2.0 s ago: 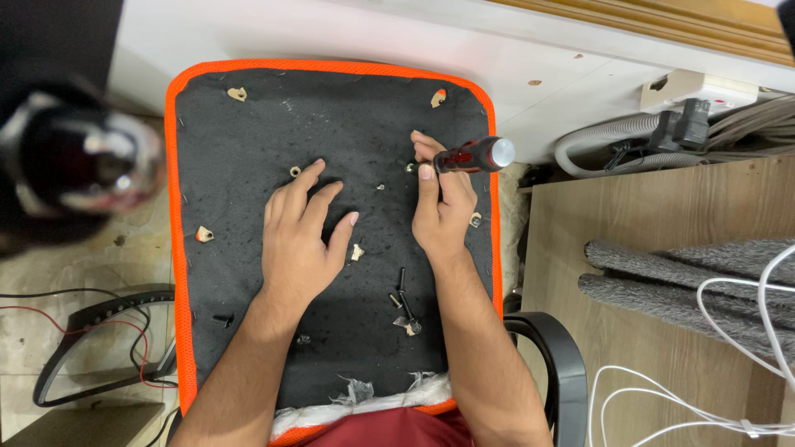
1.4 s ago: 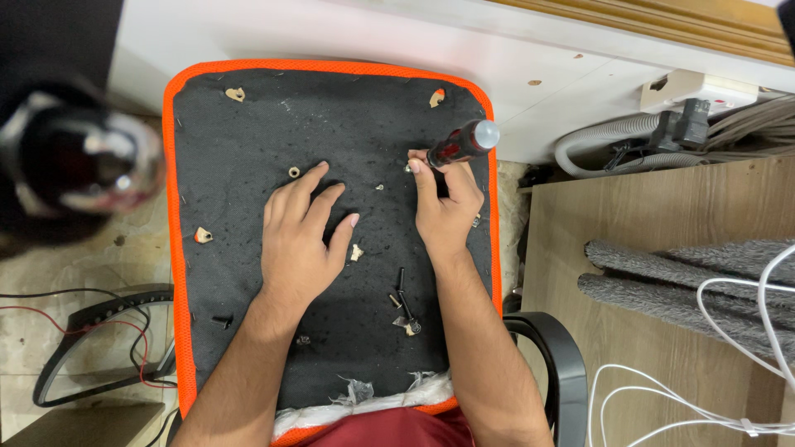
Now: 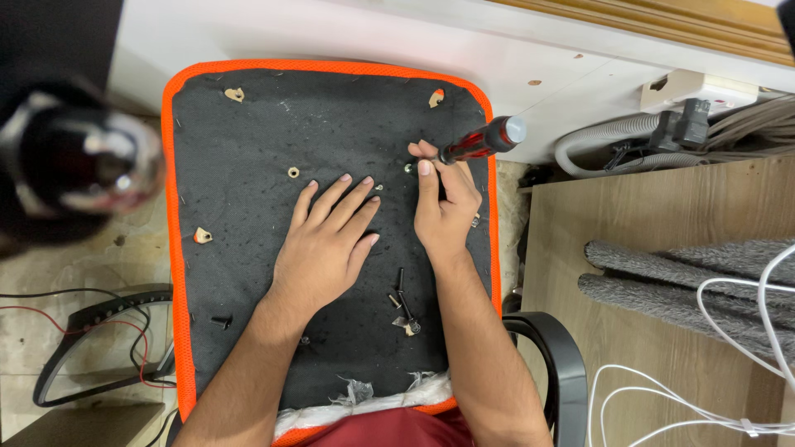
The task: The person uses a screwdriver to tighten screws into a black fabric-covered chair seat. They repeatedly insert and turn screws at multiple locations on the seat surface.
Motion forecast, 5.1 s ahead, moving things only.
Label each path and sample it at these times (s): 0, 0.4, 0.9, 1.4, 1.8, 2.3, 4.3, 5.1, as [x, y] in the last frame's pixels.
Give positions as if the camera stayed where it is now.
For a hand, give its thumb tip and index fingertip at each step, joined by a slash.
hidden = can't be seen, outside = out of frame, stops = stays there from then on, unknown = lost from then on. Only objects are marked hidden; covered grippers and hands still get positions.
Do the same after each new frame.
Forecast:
red and black screwdriver: [475, 143] [471, 137] [456, 139] [450, 146] [467, 145] [476, 143] [461, 142] [454, 145]

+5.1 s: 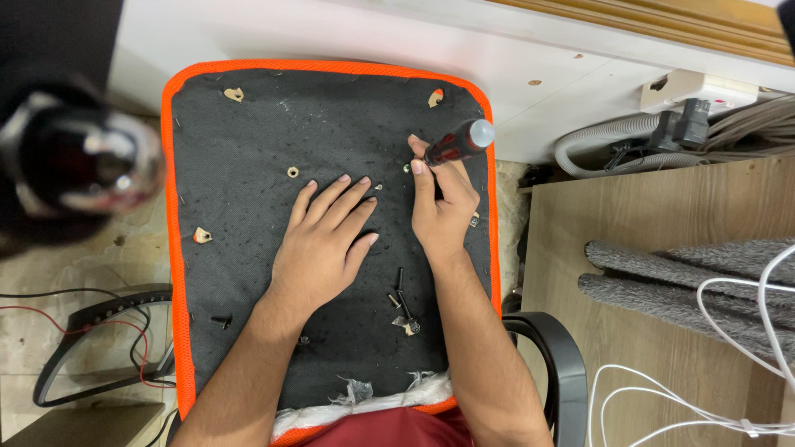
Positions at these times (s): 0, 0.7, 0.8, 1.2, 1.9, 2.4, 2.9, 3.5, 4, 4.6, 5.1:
red and black screwdriver: [453, 145] [474, 140] [473, 144] [458, 144] [463, 147] [470, 145] [462, 149] [453, 154] [458, 136] [462, 137] [449, 132]

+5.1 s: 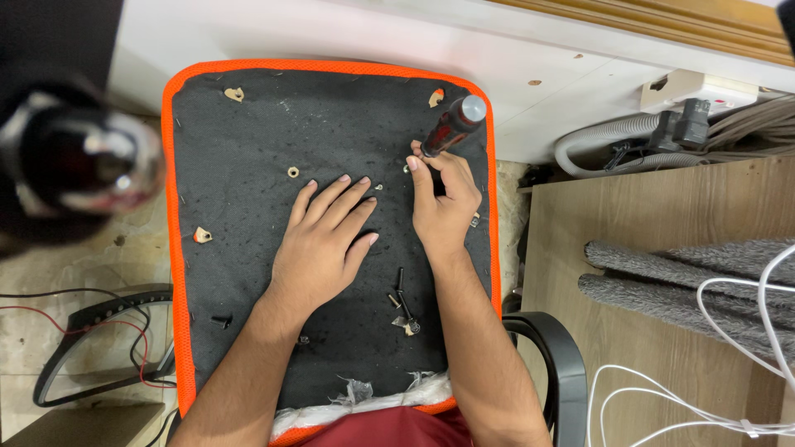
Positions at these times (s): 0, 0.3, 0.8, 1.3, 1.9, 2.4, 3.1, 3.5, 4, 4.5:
red and black screwdriver: [448, 132] [454, 144] [452, 143] [446, 140] [462, 150] [466, 154] [459, 150] [455, 152] [449, 153] [448, 151]

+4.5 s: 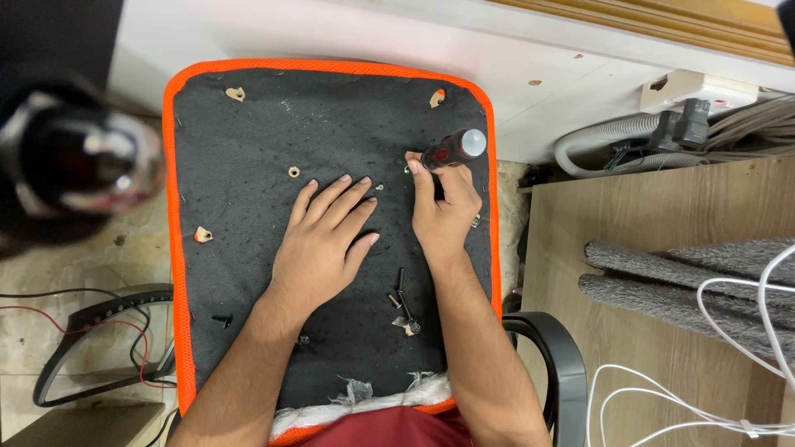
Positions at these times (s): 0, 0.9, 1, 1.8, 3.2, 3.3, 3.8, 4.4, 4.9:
red and black screwdriver: [448, 150] [460, 177] [374, 186] [305, 199] [328, 201] stops
left hand: [375, 238]/[371, 203] [354, 223]/[347, 185] [324, 221]/[305, 171] [325, 203]/[301, 176] [341, 207]/[323, 173] stops
right hand: [416, 162]/[416, 159] [392, 197]/[390, 199] [346, 220]/[348, 222] [416, 166]/[421, 164] [407, 170]/[411, 170] [408, 170]/[411, 170] [417, 169]/[414, 162] [413, 175]/[413, 170] [421, 173]/[414, 173]

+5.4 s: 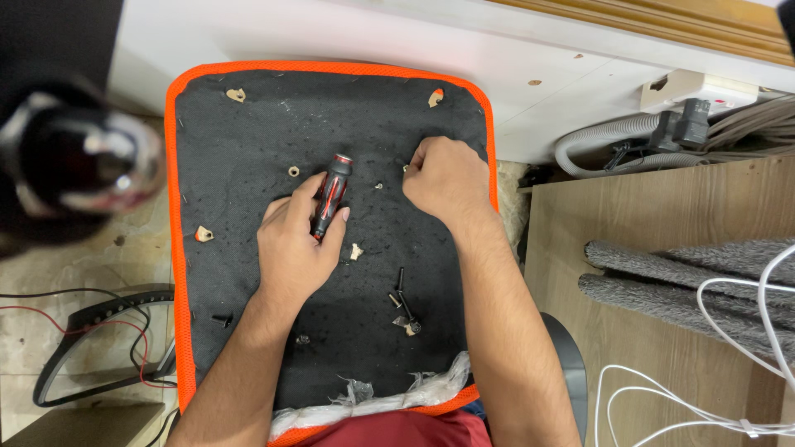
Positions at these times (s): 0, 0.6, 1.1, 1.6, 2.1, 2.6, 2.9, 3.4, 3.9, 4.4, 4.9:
right hand: [421, 175]/[417, 176] [419, 179]/[418, 169] [417, 164]/[417, 163] [413, 166]/[415, 163] [415, 160]/[417, 155] [411, 169]/[413, 164] [409, 173]/[410, 165] [414, 175]/[402, 165] [417, 173]/[408, 157] [404, 172]/[413, 162] [411, 173]/[408, 161]

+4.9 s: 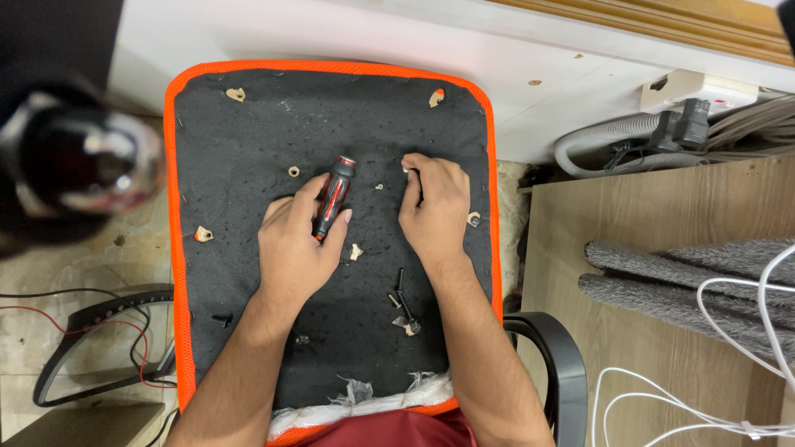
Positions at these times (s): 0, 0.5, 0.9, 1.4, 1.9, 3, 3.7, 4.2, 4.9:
right hand: [411, 174]/[408, 161] [413, 173]/[408, 157] [410, 173]/[407, 157] [407, 175]/[410, 156] [409, 174]/[406, 160] [406, 177]/[415, 150] [407, 176]/[421, 146] [406, 178]/[409, 149] [407, 180]/[409, 156]

